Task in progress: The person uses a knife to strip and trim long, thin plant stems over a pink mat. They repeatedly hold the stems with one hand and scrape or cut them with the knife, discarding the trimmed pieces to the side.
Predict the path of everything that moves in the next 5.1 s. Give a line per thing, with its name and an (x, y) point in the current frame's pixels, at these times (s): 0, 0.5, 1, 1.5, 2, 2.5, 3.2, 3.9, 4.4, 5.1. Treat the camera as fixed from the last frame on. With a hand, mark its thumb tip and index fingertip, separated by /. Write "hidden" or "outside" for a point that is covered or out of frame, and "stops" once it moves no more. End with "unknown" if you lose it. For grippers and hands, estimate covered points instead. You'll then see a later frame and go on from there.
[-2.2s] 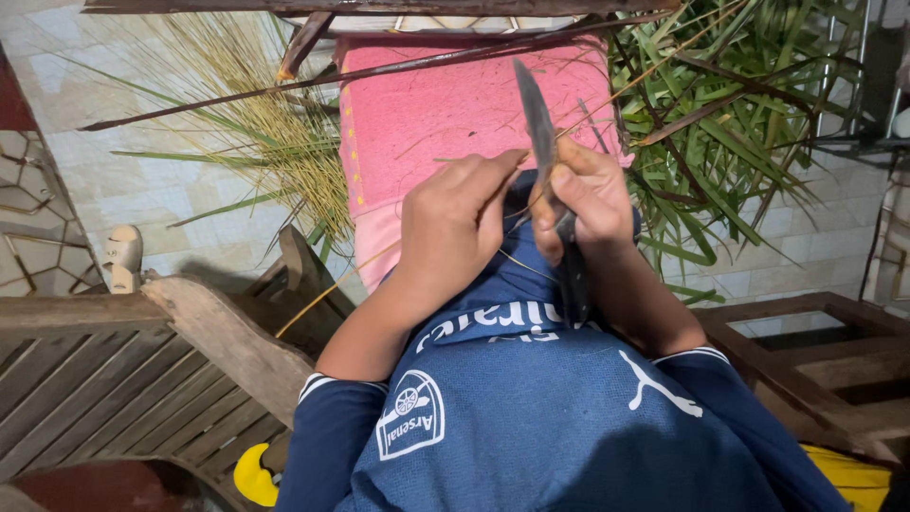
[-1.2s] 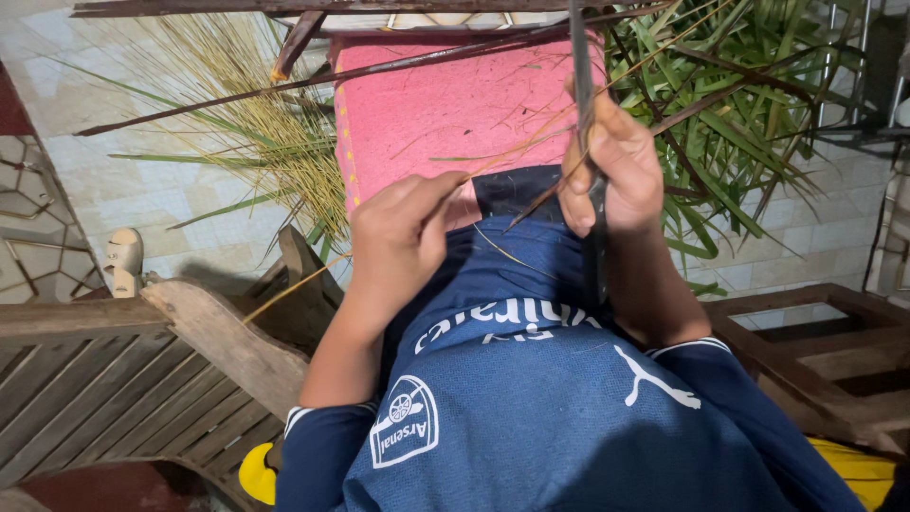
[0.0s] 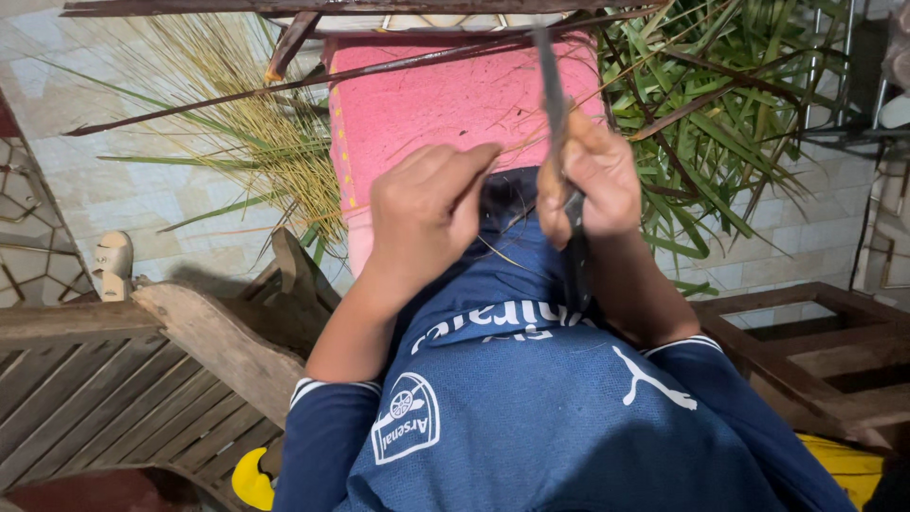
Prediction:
black-handled knife: (566, 168) (551, 178) (557, 171) (541, 194) (551, 178) (601, 146) (532, 193) (540, 167) (576, 157) (580, 143)
thin yellow leaf midrib: (505, 151) (507, 155) (480, 175) (504, 156) (511, 157) (473, 170) (486, 169) (438, 159) (419, 168) (430, 156)
left hand: (485, 167)/(497, 159) (498, 181)/(492, 159) (461, 190)/(461, 188) (503, 163)/(518, 155) (489, 175)/(505, 169) (425, 199)/(458, 178) (472, 187)/(479, 175) (427, 165)/(434, 162) (404, 174)/(410, 161) (419, 165)/(427, 159)
right hand: (570, 154)/(575, 112) (560, 160)/(564, 117) (562, 154)/(564, 113) (539, 184)/(540, 104) (561, 164)/(563, 112) (610, 138)/(607, 103) (533, 183)/(498, 129) (542, 151)/(522, 95) (582, 145)/(587, 102) (587, 133)/(600, 80)

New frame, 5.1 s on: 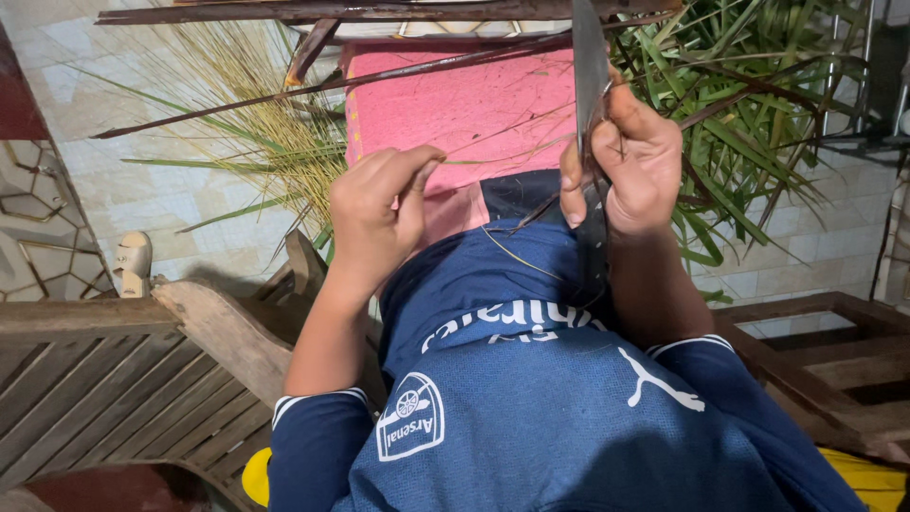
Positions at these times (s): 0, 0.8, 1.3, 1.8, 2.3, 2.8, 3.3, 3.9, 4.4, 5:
black-handled knife: (591, 145) (771, 102) (716, 105) (593, 60) (710, 36) (850, 189) (742, 78) (698, 75) (852, 143) (597, 128)
thin yellow leaf midrib: (444, 156) (158, 147) (129, 144) hidden hidden hidden hidden hidden hidden hidden
long dark brown leaf strips: (392, 73) (392, 73) (392, 73) (398, 71) (464, 16) (686, 87) (658, 130) stops
glossy brown palm leaflet: hidden hidden outside outside outside outside outside outside outside (576, 30)
left hand: (432, 165)/(440, 160) (150, 147)/(176, 131) (107, 152)/(126, 136) (203, 140)/(156, 164) (281, 151)/(244, 154) (288, 150)/(247, 149) (305, 123)/(258, 110) (364, 12)/outside (408, 14)/(404, 5) (500, 130)/(513, 125)
right hand: (598, 135)/(611, 82) (779, 36)/(768, 28) (702, 79)/(695, 68) (583, 61)/(594, 0) (704, 35)/(705, 20) (872, 175)/(876, 178) (703, 34)/outside (663, 72)/(678, 54) outside/(865, 103) (596, 125)/(570, 77)

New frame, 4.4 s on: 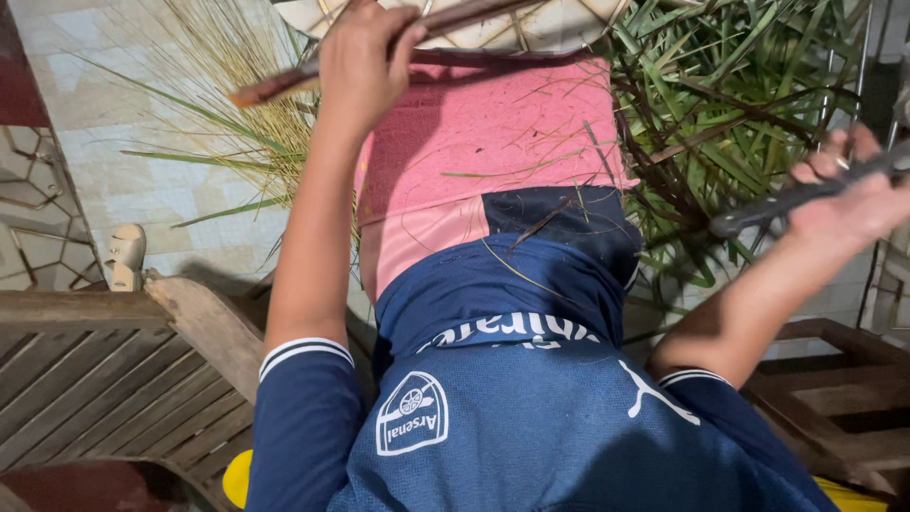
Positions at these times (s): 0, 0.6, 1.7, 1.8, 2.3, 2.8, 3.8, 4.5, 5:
black-handled knife: (846, 178) (601, 153) (551, 244) (552, 243) (562, 237) (591, 214) (597, 253) (612, 261) (575, 207)
glossy brown palm leaflet: (476, 11) (585, 57) (619, 93) (619, 90) (564, 80) (592, 93) (572, 93) (580, 92) (648, 103)
left hand: (420, 31)/(416, 22) (506, 149)/(519, 145) (507, 188)/(509, 201) (511, 192)/(514, 203) (499, 172)/(505, 169) (530, 188)/(547, 160) (497, 173)/(512, 145) (511, 167)/(512, 155) (512, 202)/(518, 193)
right hand: outside/(860, 140) (601, 151)/(577, 102) (542, 245)/(533, 170) (541, 243)/(537, 164) (550, 245)/(549, 162) (581, 209)/(566, 143) (573, 238)/(556, 182) (575, 233)/(551, 202) (564, 199)/(555, 154)

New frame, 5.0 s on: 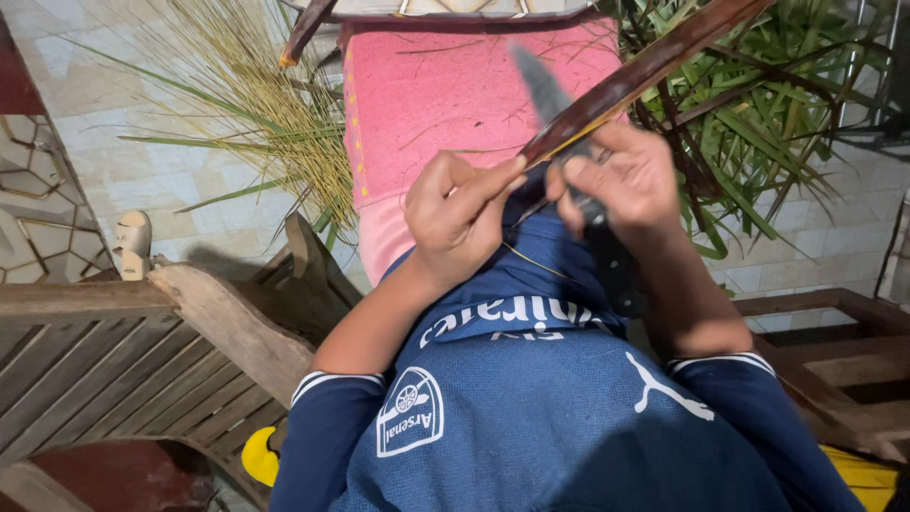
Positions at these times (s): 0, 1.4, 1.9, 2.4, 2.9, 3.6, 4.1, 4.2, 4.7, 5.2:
black-handled knife: (580, 178) (546, 137) (542, 135) (605, 118) (569, 132) (564, 136) (608, 121) (598, 120) (618, 121) (617, 120)
glossy brown palm leaflet: (661, 57) (561, 42) (565, 32) (582, 44) (572, 37) (574, 41) (573, 52) (567, 48) (564, 53) (553, 62)
left hand: (511, 174)/(518, 164) (524, 170)/(510, 172) (532, 142)/(517, 111) (480, 165)/(472, 183) (489, 94)/(485, 87) (499, 126)/(499, 104) (494, 136)/(475, 143) (502, 123)/(477, 134) (510, 115)/(486, 131) (514, 102)/(503, 131)
right hand: (568, 169)/(558, 120) (532, 115)/(524, 105) (532, 124)/(523, 89) (583, 92)/(579, 55) (549, 109)/(537, 71) (545, 115)/(534, 99) (600, 81)/(599, 52) (584, 84)/(587, 54) (610, 73)/(613, 38) (608, 73)/(602, 37)

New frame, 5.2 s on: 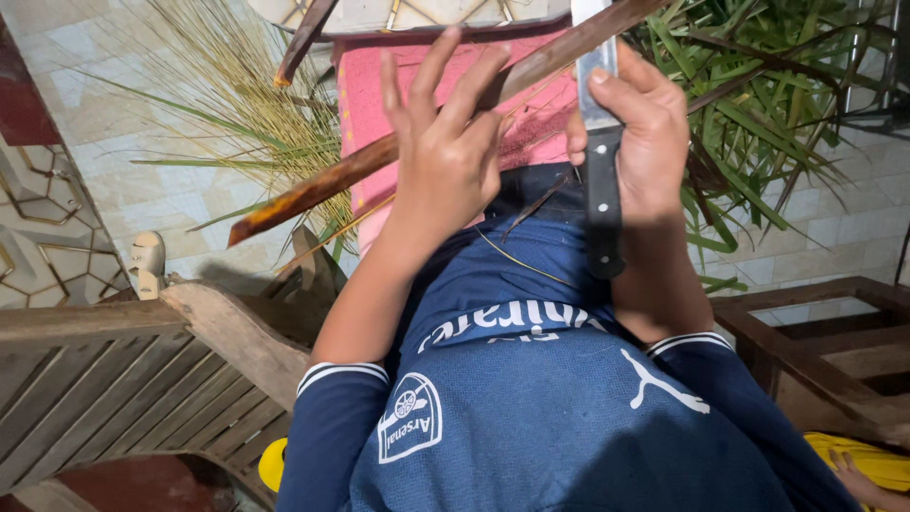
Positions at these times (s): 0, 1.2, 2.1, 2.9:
black-handled knife: (600, 121) (548, 148) (550, 143) (623, 121)
glossy brown palm leaflet: (533, 68) (494, 83) (487, 105) (435, 140)
left hand: (497, 110)/(489, 138) (512, 105)/(500, 97) (504, 117)/(498, 133) (445, 143)/(447, 154)
right hand: (587, 76)/(581, 41) (534, 122)/(521, 95) (536, 117)/(526, 88) (614, 79)/(609, 54)

